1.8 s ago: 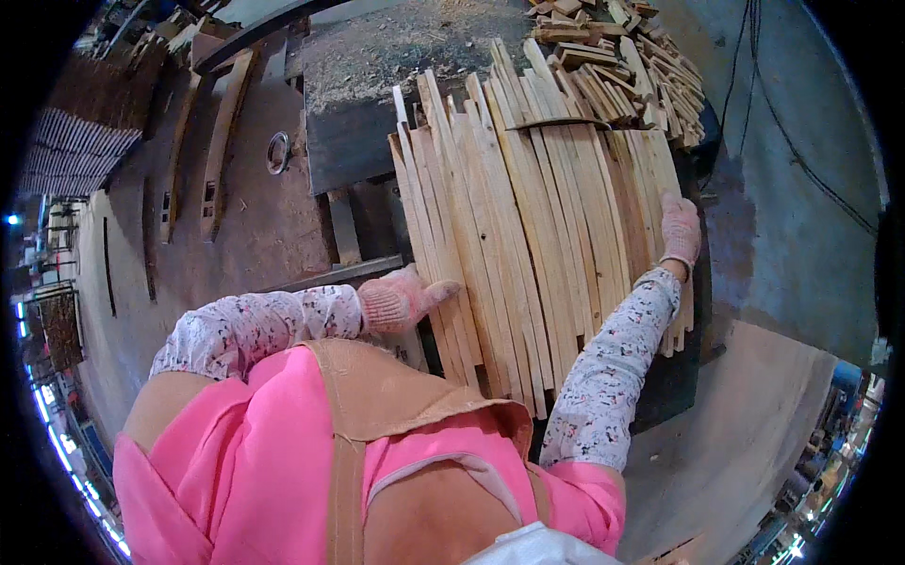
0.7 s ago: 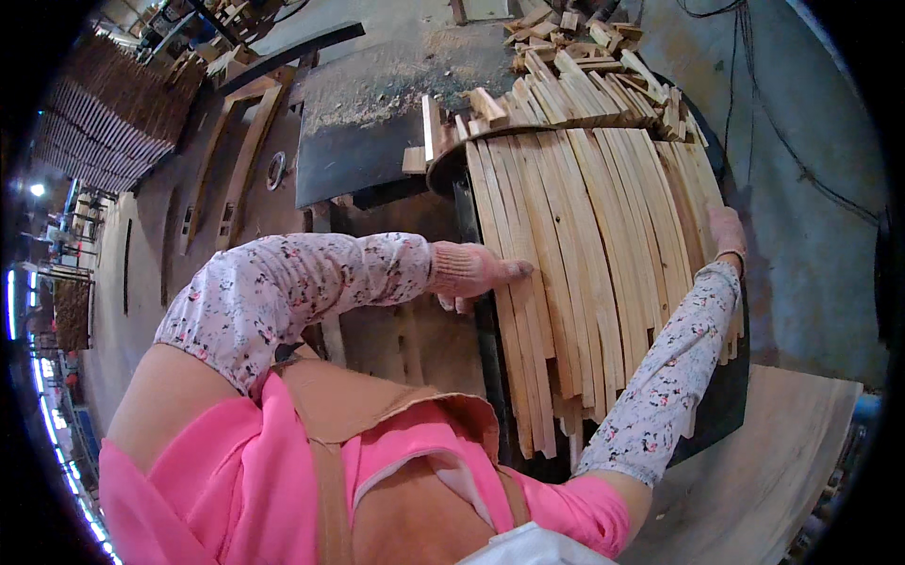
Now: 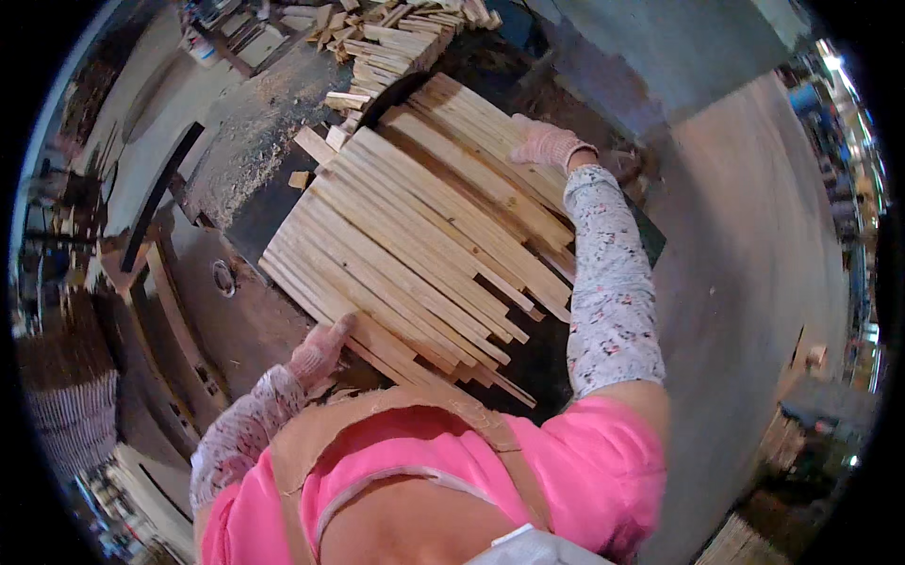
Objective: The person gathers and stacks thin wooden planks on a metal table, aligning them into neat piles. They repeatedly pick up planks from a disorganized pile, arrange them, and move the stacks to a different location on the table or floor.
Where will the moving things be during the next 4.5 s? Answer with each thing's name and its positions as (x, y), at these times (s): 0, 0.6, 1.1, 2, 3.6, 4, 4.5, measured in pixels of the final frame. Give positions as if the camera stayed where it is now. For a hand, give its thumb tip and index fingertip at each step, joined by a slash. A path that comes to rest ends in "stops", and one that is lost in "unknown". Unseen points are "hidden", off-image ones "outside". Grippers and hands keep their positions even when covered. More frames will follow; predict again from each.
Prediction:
bundle of trimmed wooden planks: (424, 240) (401, 291) (395, 312) (379, 338) (374, 333) stops
wide pale wooden plank: hidden hidden hidden hidden (461, 208) (515, 205) (505, 177)
left hand: (348, 313)/(352, 336) (391, 293)/(392, 254) (399, 292)/(396, 262) (402, 275)/(411, 229) (395, 260)/(400, 233) (402, 263)/(406, 236) (413, 271)/(414, 242)
right hand: (510, 151)/(514, 118) (499, 237)/(482, 177) (523, 269)/(500, 199) (465, 335)/(478, 260) (518, 235)/(513, 212) (610, 233)/(619, 204) (548, 145)/(547, 135)

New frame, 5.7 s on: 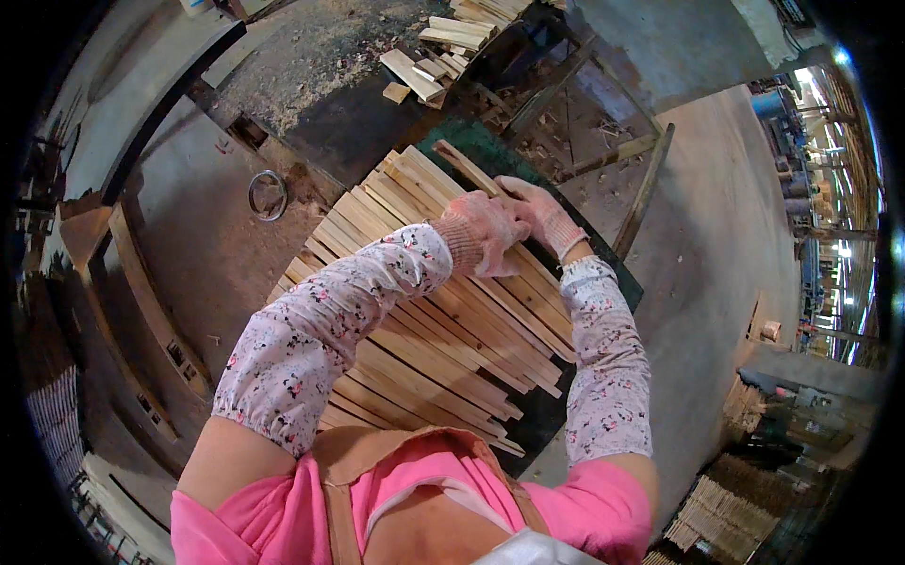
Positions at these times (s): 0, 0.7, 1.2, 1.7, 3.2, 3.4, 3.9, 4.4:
bundle of trimmed wooden planks: (431, 311) (431, 311) (431, 311) (431, 311) (431, 311) (431, 311) (408, 317) (367, 296)
wide pale wooden plank: (488, 186) (477, 153) (477, 146) (479, 140) hidden hidden hidden hidden
short wood offcuts: (416, 75) (416, 75) (393, 69) (391, 71) (404, 71) (404, 71) (404, 71) hidden
left hand: (515, 269)/(514, 236) (519, 266)/(512, 234) (516, 271)/(512, 239) (511, 271)/(508, 237) (227, 180)/(230, 180) (238, 171)/(238, 171) (296, 376)/(286, 352) (255, 325)/(261, 322)
right hand: (495, 198)/(491, 182) (480, 154)/(497, 156) (475, 164)/(499, 131) (471, 152)/(497, 125) (520, 237)/(514, 216) (531, 241)/(524, 226) (518, 212)/(511, 211) (501, 318)/(495, 295)

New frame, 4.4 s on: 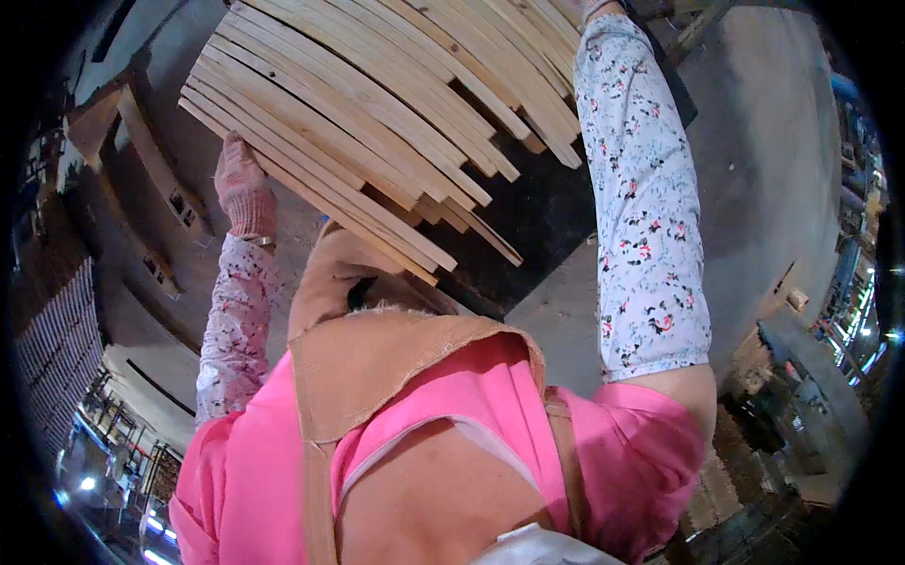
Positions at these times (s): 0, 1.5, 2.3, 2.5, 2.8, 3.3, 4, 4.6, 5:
bundle of trimmed wooden planks: (389, 99) (523, 101) (473, 71) (444, 64) (384, 71) (339, 231) (447, 258) (517, 189) (575, 103)
left hand: (239, 138)/(251, 135) (344, 55)/(366, 46) (327, 34)/(359, 8) (272, 53)/(303, 12) (210, 192)/(214, 133) (430, 407)/(390, 366) (588, 366)/(542, 354) (643, 356)/(585, 328) (666, 289)/(612, 253)
right hand: (570, 131)/(563, 107) (630, 133)/(621, 117) (617, 6)/(587, 2) outside outside (282, 40)/(277, 97) (354, 113)/(370, 169) outside/(446, 54) outside

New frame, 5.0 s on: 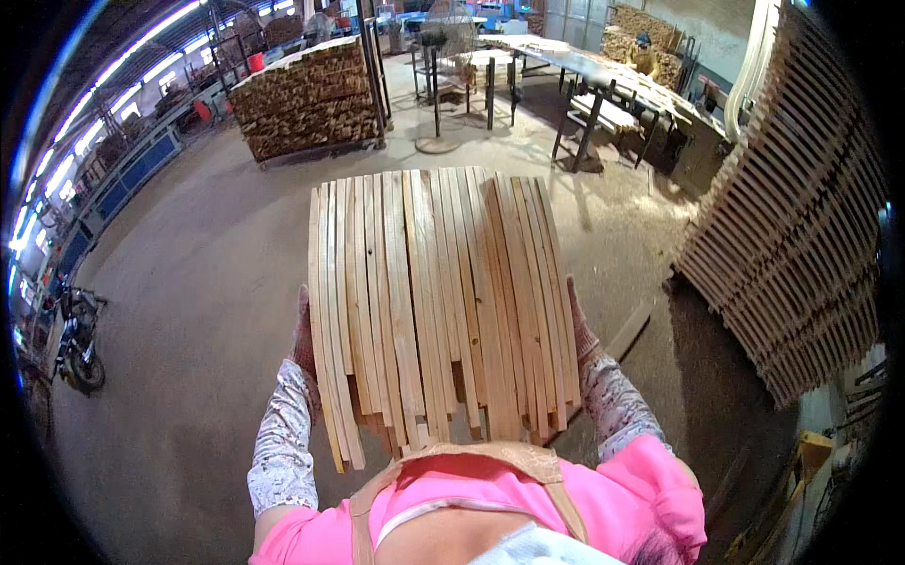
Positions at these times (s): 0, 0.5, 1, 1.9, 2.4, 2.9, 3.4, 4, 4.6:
bundle of trimmed wooden planks: (441, 304) (504, 332) (524, 362) (525, 221) (535, 167) (538, 169) (557, 164) stops
left hand: (302, 279)/(340, 272) (363, 282)/(410, 286) (395, 340)/(440, 337) (471, 179)/(486, 185) (503, 134)/(513, 141) (516, 143)/(513, 150) (504, 131)/(505, 134) (471, 111)/(463, 114) (447, 116)/(437, 119)
right hand: (561, 269)/(523, 277) (648, 352)/(611, 333) (647, 391)/(617, 376) (602, 240)/(589, 245) (586, 181)/(577, 187) (580, 176)/(573, 182) (588, 161)/(595, 171) (500, 125)/(504, 130) (475, 131)/(481, 135)

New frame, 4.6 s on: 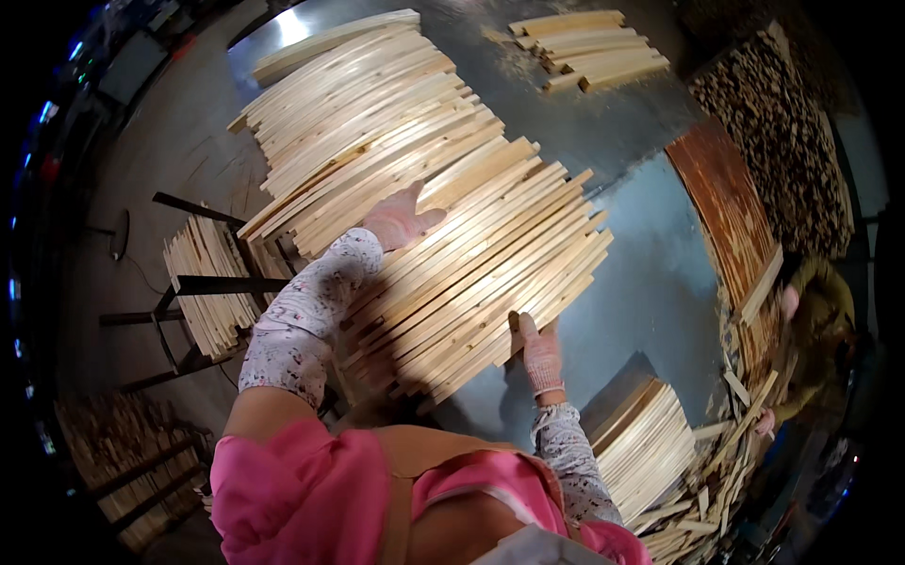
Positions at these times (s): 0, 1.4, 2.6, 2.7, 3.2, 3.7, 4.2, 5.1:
bundle of trimmed wooden planks: (643, 449) (643, 449) (597, 449) (588, 438) stops
stack of uneven wooden planks: (474, 268) (467, 255) (481, 289) stops
handful of thin wooden planks: hidden hidden hidden hidden hidden (550, 398) (547, 409) (506, 335)
left hand: (446, 214)/(418, 184) (443, 252)/(430, 209) (576, 439)/(570, 406) (563, 425)/(557, 392) (546, 413)/(539, 376) (533, 403)/(528, 380) (548, 401)/(539, 388) (457, 303)/(447, 261)
right hand: (521, 318)/(542, 305) (525, 354)/(542, 330) (631, 470)/(622, 469) (623, 463)/(613, 462) (648, 436)/(660, 435) (602, 350)/(620, 333) (563, 405)/(585, 393) (487, 349)/(494, 331)

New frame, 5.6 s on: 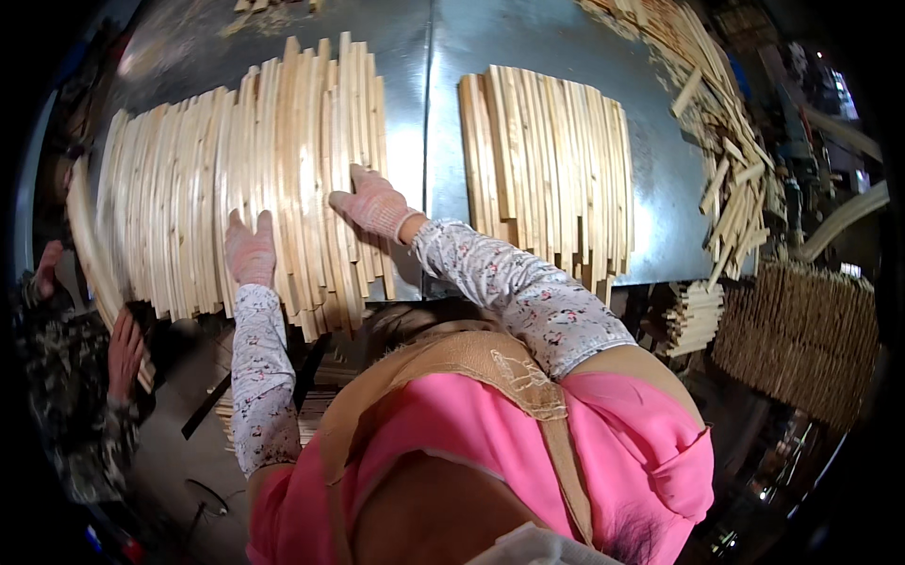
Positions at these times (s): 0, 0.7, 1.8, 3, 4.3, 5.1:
handful of thin wooden planks: (361, 162) (403, 158) hidden hidden hidden hidden
left hand: (265, 214)/(230, 212) (562, 248)/(561, 222) (375, 163)/(355, 163) (397, 167)/(353, 149) (550, 156)/(545, 136) (496, 162)/(454, 155)
right hand: (335, 194)/(360, 173) (537, 89)/(538, 71) (599, 107)/(590, 102) (622, 158)/(626, 151) (577, 73)/(570, 62) (588, 105)/(588, 100)

